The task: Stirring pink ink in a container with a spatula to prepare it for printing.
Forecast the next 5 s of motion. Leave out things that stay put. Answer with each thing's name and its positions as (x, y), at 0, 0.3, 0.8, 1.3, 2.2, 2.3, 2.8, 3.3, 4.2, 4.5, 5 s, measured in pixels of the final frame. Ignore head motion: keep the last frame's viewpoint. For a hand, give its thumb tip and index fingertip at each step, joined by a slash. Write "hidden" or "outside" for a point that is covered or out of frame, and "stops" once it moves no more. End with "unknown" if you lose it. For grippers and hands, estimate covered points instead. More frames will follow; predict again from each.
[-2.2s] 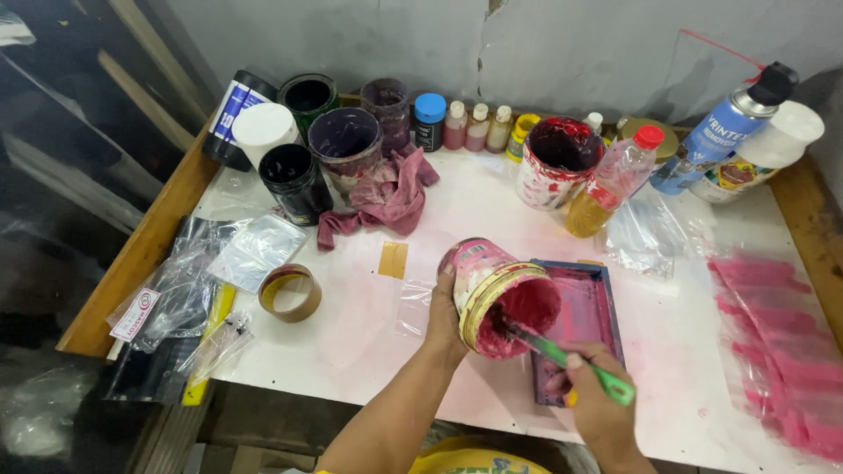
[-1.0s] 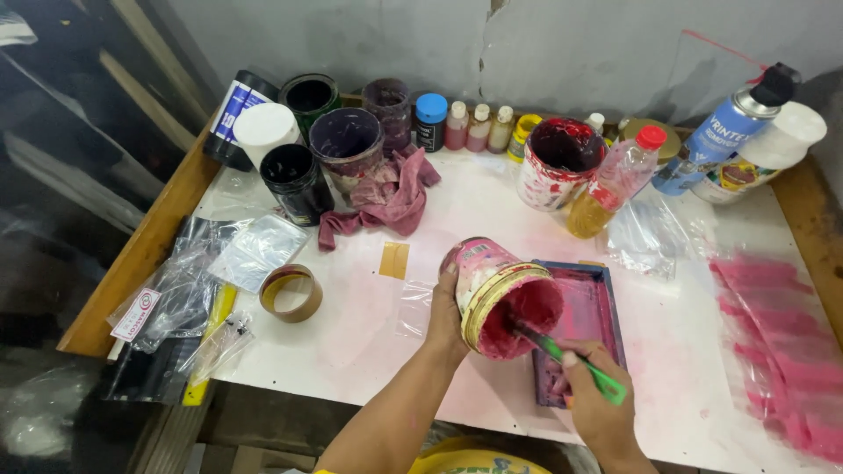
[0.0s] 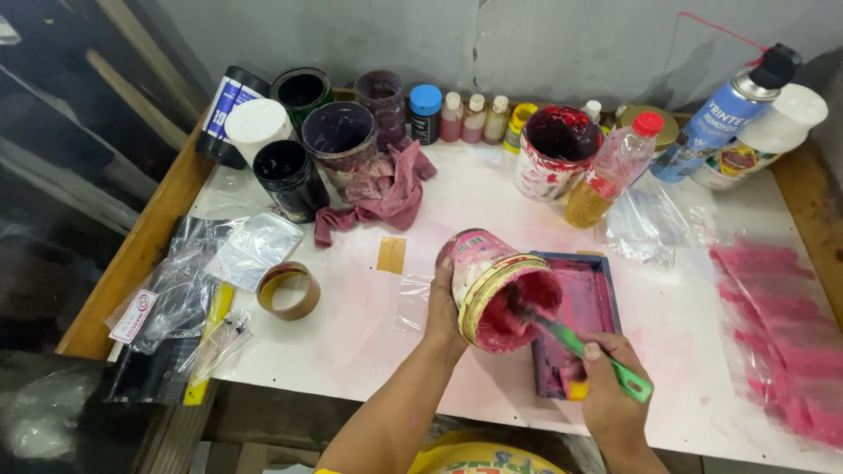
green-handled spatula: (566, 338) (571, 333) (561, 340) (580, 335) (588, 347) (590, 347) (577, 347) (548, 350) (568, 338) (567, 343) (555, 350)
left hand: (450, 256)/(456, 243) (453, 255)/(462, 244) (453, 257)/(462, 244) (444, 253)/(448, 241) (446, 253)/(453, 241) (445, 253)/(471, 247) (450, 257)/(455, 244) (453, 256)/(479, 251) (451, 257)/(457, 244) stops
right hand: (592, 348)/(580, 338) (597, 344)/(583, 333) (587, 348)/(572, 345) (614, 341)/(597, 334) (622, 363)/(607, 349) (622, 363)/(607, 350) (592, 368)/(587, 354) (564, 357)/(551, 351) (584, 353)/(575, 340) (592, 352)/(577, 341) (564, 361)/(555, 348)

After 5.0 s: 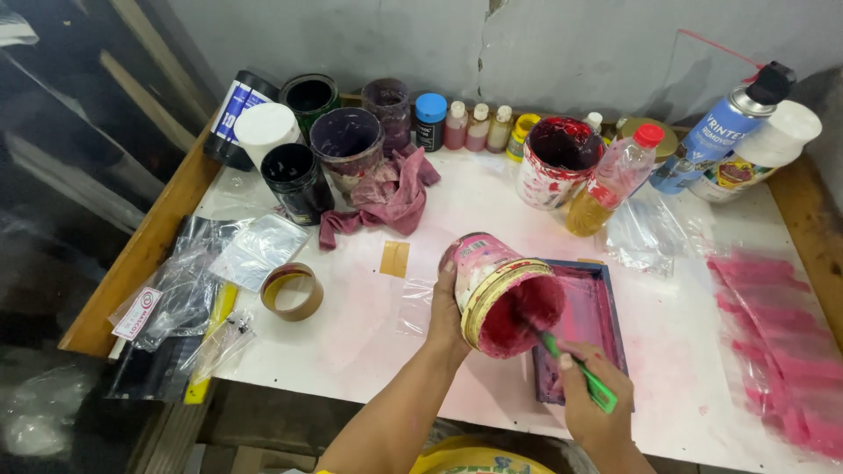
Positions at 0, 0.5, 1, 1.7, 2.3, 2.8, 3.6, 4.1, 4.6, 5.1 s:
right hand: (565, 361)/(556, 348) (594, 353)/(579, 344) (573, 364)/(562, 357) (583, 362)/(571, 352) (574, 363)/(561, 353) (574, 360)/(568, 344) (578, 362)/(567, 354) (557, 368)/(553, 351) (561, 366)/(548, 355) (569, 360)/(565, 342)

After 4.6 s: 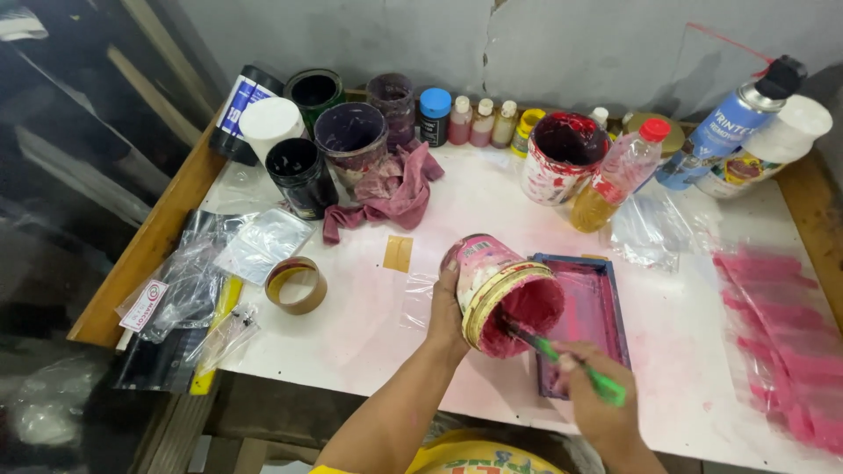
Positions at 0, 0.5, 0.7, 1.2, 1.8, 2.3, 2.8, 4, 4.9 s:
pink ink tub: (502, 295) (505, 294) (504, 296) (503, 284) (524, 279) (523, 278) (524, 276) (506, 278) (508, 281)
green-handled spatula: (548, 349) (569, 344) (564, 346) (588, 347) (642, 351) (640, 334) (647, 329) (639, 338) (627, 342)
left hand: (458, 259)/(473, 248) (460, 259)/(464, 245) (459, 261)/(465, 248) (451, 252)/(471, 245) (476, 245)/(495, 241) (472, 247)/(472, 263) (473, 247)/(480, 243) (454, 251)/(471, 249) (457, 251)/(473, 250)
right hand: (563, 363)/(551, 352) (572, 357)/(567, 339) (583, 355)/(570, 347) (617, 357)/(601, 347) (679, 377)/(671, 363) (703, 362)/(683, 352) (719, 367)/(701, 357) (667, 358)/(655, 353) (642, 363)/(638, 350)

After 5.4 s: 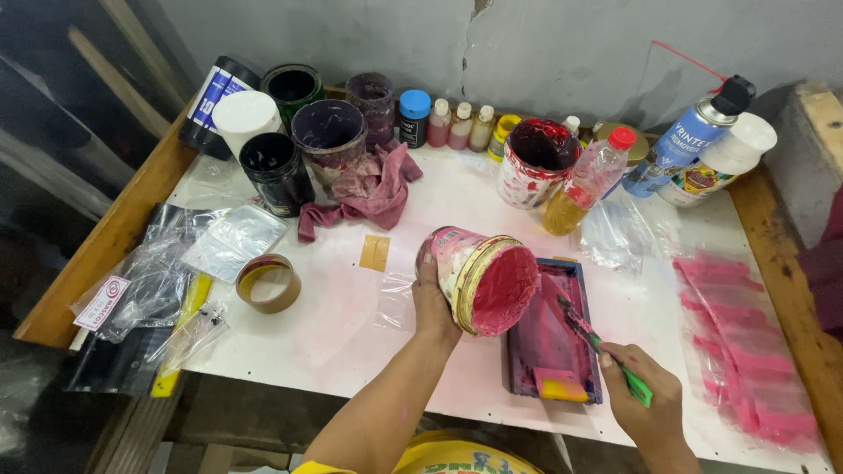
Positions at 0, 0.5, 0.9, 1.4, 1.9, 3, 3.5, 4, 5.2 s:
pink ink tub: (482, 280) (479, 279) (485, 278) (480, 282) (474, 290) (462, 213) (460, 169) stops
green-handled spatula: (591, 338) (631, 342) (655, 342) (527, 306) (529, 335) (508, 210) (502, 157) (505, 147) (505, 147)
left hand: (431, 252)/(441, 253) (429, 252)/(442, 249) (433, 251)/(437, 260) (424, 250)/(459, 244) (419, 256)/(455, 255) (412, 209)/(419, 217) (419, 187)/(417, 187) (399, 280)/(397, 262) (458, 338)/(453, 312)
right hand: (603, 359)/(600, 348) (672, 365)/(659, 354) (744, 393)/(719, 384) (537, 351)/(557, 295) (513, 330)/(512, 298) (480, 243)/(483, 235) (473, 203)/(481, 191) (614, 317)/(614, 299) (618, 359)/(617, 349)

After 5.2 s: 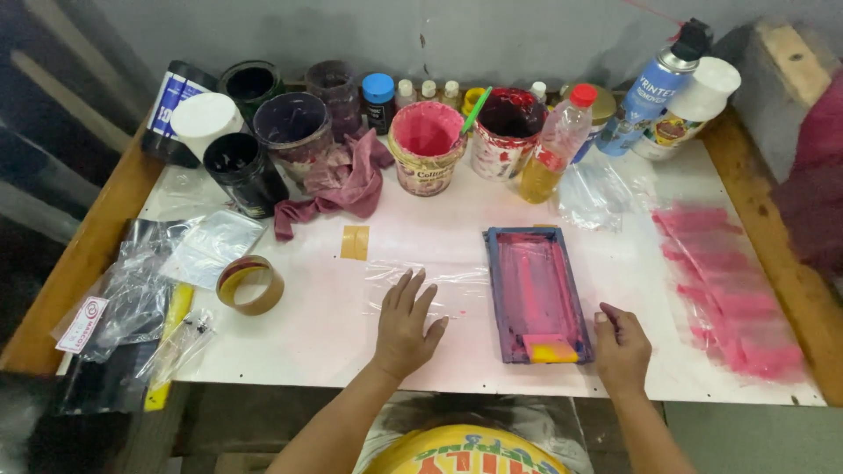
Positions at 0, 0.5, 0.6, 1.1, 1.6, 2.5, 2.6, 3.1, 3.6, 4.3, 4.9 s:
left hand: (442, 315)/(434, 290) (469, 322)/(456, 287) (467, 320)/(453, 286) (467, 321)/(452, 286) (467, 322)/(453, 287) (476, 322)/(462, 283) (477, 321)/(463, 283) (524, 315)/(512, 274) (530, 325)/(510, 277) (535, 334)/(509, 280) (542, 354)/(513, 277)
right hand: (602, 317)/(601, 307) (612, 313)/(601, 310) (614, 313)/(602, 311) (614, 315)/(599, 309) (609, 314)/(596, 309) (616, 318)/(598, 305) (613, 314)/(597, 305) (613, 318)/(599, 305) (580, 348)/(580, 330) (556, 369)/(556, 351) (553, 363)/(552, 349)

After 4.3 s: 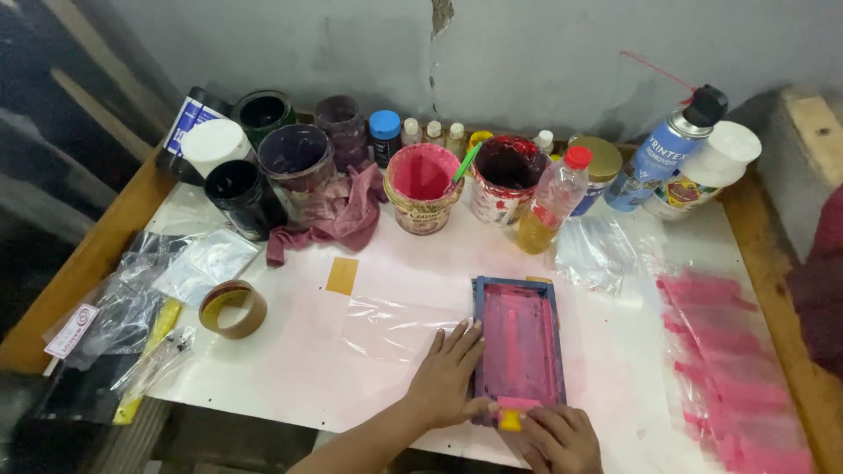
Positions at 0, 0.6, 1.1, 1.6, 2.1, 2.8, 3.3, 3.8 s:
left hand: (498, 404)/(484, 337) (502, 427)/(488, 335) (501, 395)/(489, 336) (461, 371)/(471, 351) (462, 371)/(478, 355) stops
right hand: (523, 441)/(525, 420) (521, 433)/(521, 418) (575, 396)/(573, 371) (564, 379)/(566, 362) (561, 376)/(566, 361) (557, 370)/(563, 355) (552, 380)/(567, 357) (552, 379)/(565, 358)

